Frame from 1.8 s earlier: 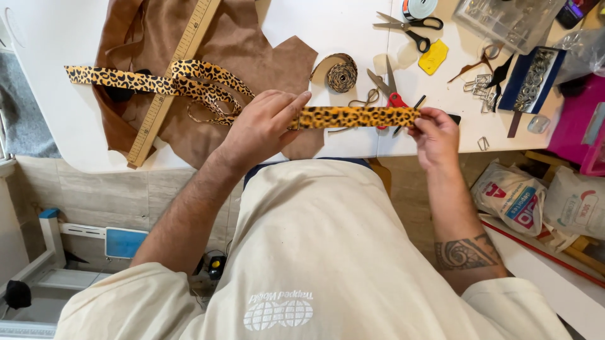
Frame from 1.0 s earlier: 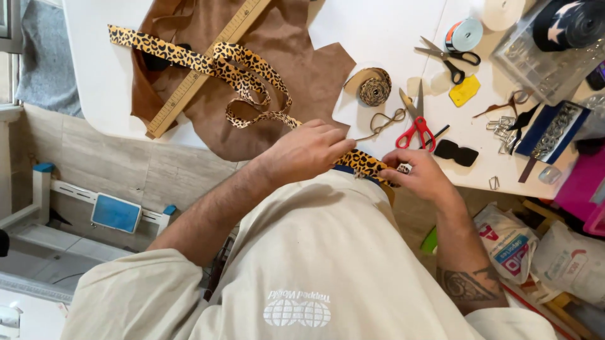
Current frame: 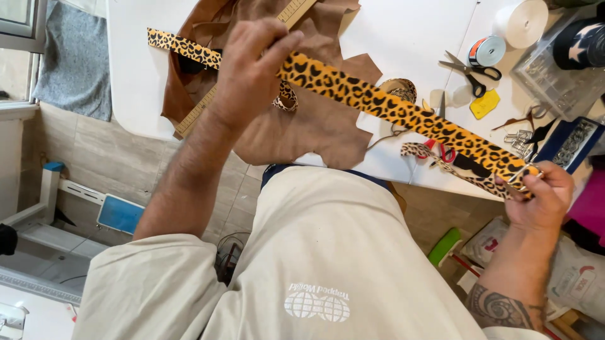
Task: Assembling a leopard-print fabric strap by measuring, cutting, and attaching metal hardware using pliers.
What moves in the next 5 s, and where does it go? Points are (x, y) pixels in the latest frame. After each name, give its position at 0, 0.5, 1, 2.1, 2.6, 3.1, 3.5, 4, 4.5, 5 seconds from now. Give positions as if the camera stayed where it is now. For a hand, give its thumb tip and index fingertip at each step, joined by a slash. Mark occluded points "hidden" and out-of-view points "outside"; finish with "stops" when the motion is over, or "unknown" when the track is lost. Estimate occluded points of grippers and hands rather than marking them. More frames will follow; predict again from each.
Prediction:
leopard-print fabric strap: (350, 90) (365, 70) (358, 79) (315, 86) (289, 76) (316, 76) (308, 74) (322, 79) (317, 72) (321, 72)
metal slider buckle: (519, 175) (541, 181) (562, 187) hidden hidden hidden hidden hidden hidden hidden
left hand: (294, 44)/(302, 32) outside (277, 22)/outside (319, 106)/(322, 118) (289, 71)/(292, 87) (319, 97)/(333, 94) (307, 83)/(317, 81) (327, 98)/(340, 94) (372, 140)/(381, 135) (382, 140)/(383, 139)
right hand: (531, 181)/(534, 174) outside/(601, 215) (577, 197)/(581, 185) (375, 181)/(376, 166) (414, 182)/(410, 178) (473, 151)/(473, 144) (515, 155)/(516, 149) (507, 152)/(503, 150) (381, 143)/(373, 137) (373, 137)/(394, 112)

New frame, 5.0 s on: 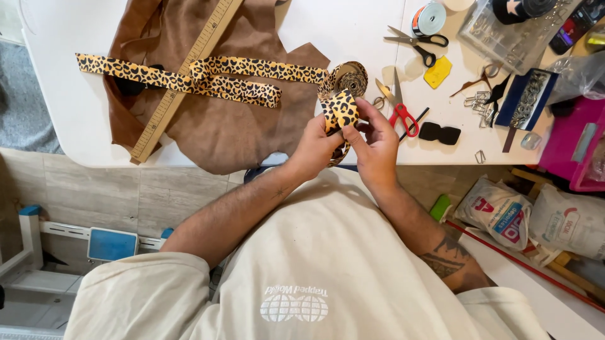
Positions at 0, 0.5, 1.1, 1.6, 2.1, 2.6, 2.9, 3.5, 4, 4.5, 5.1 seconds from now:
left hand: (349, 129)/(350, 128) (339, 138)/(345, 129) (307, 122)/(340, 102) (322, 136)/(335, 133) (334, 128)/(343, 107) (328, 128)/(337, 111) (330, 130)/(341, 114) (323, 127)/(338, 120) (327, 134)/(337, 120) (328, 131)/(339, 117) (330, 128)/(341, 115)
right hand: (339, 127)/(355, 99) (351, 121)/(377, 101) (369, 135)/(368, 119) (346, 136)/(348, 120) (356, 118)/(349, 116) (346, 115)/(346, 112) (343, 114)/(343, 112) (337, 121)/(337, 121) (338, 120)/(336, 121) (338, 120)/(337, 120) (339, 117)/(341, 117)

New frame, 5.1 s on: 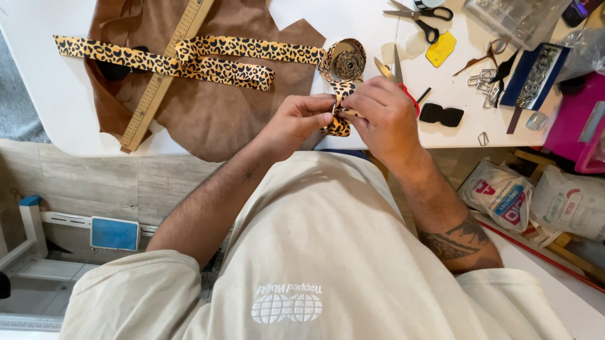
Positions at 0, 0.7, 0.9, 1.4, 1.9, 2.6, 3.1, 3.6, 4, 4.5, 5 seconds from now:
metal slider buckle: (336, 110) (342, 110) (343, 112) (340, 108) (340, 108) (334, 108) (327, 104) (329, 103) (326, 106) (324, 110) (321, 114)
left hand: (332, 115)/(343, 102) (338, 118)/(350, 104) (338, 117)/(350, 104) (332, 116)/(347, 106) (334, 118)/(347, 104) (332, 116)/(342, 100) (325, 113)/(335, 101) (334, 114)/(337, 98) (326, 108)/(318, 85) (339, 109)/(326, 88) (293, 137)/(335, 95)
right hand: (341, 103)/(343, 104) (347, 97)/(347, 106) (347, 99)/(349, 103) (343, 101)/(344, 101) (356, 98)/(351, 96) (337, 106)/(339, 108) (332, 110)/(333, 108) (332, 107)/(333, 111) (342, 112)/(343, 115) (328, 111)/(327, 115) (343, 131)/(333, 125)

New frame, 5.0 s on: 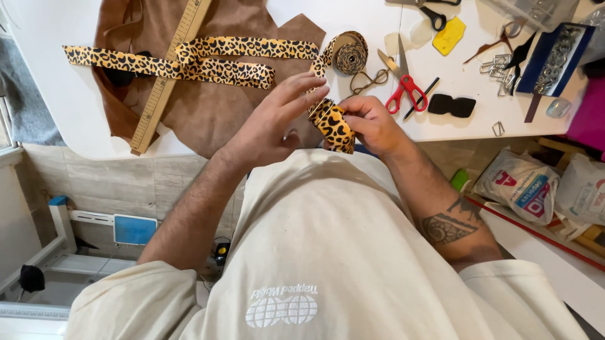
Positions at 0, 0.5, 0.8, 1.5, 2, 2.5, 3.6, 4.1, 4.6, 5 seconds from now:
leopard-print fabric strap: (274, 48) (274, 51) (274, 50) (279, 50) (278, 51) (286, 74) (240, 49) (206, 54) (249, 57) (270, 59)
metal slider buckle: (319, 109) (319, 132) (321, 132) (313, 141) (311, 141) (344, 124) (385, 103) (378, 112) (366, 112) (373, 105)
left hand: (291, 133)/(329, 89) (309, 119)/(326, 105) (331, 153)/(329, 104) (322, 160)/(328, 120) (317, 153)/(317, 128) (284, 124)/(293, 103) unknown
right hand: (343, 125)/(333, 119) (345, 129)/(337, 131) (346, 122)/(339, 134) (345, 148)/(350, 154) (346, 151)/(352, 154) (373, 141)/(376, 137) (442, 127)/(443, 120) (440, 134)/(442, 130) (412, 133)/(419, 126) (396, 129)/(403, 116)

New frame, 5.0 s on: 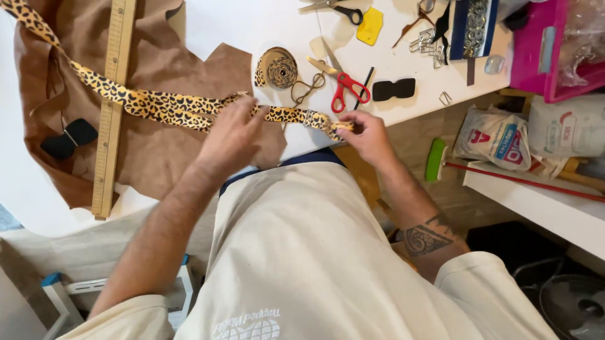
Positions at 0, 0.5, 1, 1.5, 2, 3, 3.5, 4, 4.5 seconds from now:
leopard-print fabric strap: (184, 109) (208, 103) (206, 106) (207, 104) stops
metal slider buckle: (308, 117) hidden hidden hidden hidden (270, 129) (266, 128) stops
left hand: (254, 144)/(267, 106) (296, 140)/(292, 129) (288, 139)/(285, 130) (285, 137)/(283, 127) (281, 138)/(278, 130) (270, 143)/(269, 118) (267, 140)/(268, 111) stops
right hand: (337, 133)/(340, 119) (356, 122)/(359, 108) (353, 115)/(355, 103) (350, 115)/(353, 105) (348, 115)/(350, 104) (344, 115)/(347, 102) (342, 120)/(344, 112) (342, 123)/(345, 116) (342, 123)/(345, 117)

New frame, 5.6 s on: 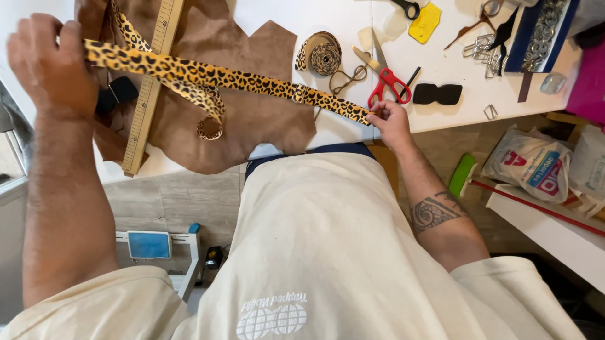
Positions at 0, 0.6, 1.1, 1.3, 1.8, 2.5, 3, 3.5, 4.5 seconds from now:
leopard-print fabric strap: (208, 76) (195, 58) stops
metal slider buckle: (299, 93) (294, 78) (294, 78) (294, 78) (294, 78) (294, 78) (294, 78) hidden hidden
rectangular metal ring: (491, 111) (491, 111) (491, 111) (491, 111) (491, 111) (491, 111) (485, 85) (456, 72) (294, 109)
silver metal strap loop: (492, 66) (492, 66) (492, 66) (492, 66) (473, 57) (395, 87) (375, 73) (357, 70) (287, 116)
left hand: (78, 19)/(77, 27) (214, 109)/(217, 83) (300, 126)/(309, 106) (316, 119)/(326, 91) (323, 123)/(328, 96) (382, 74)/(387, 94) (372, 59)/(395, 64) (372, 73)/(379, 65) (274, 103)/(287, 97)
right hand: (369, 119)/(371, 112) (376, 129)/(379, 120) (419, 111)/(423, 101) (454, 74)/(463, 59) (458, 49)/(460, 46) (427, 85)/(430, 81) (474, 89)/(479, 86) (441, 71)/(455, 59) (301, 113)/(296, 99)

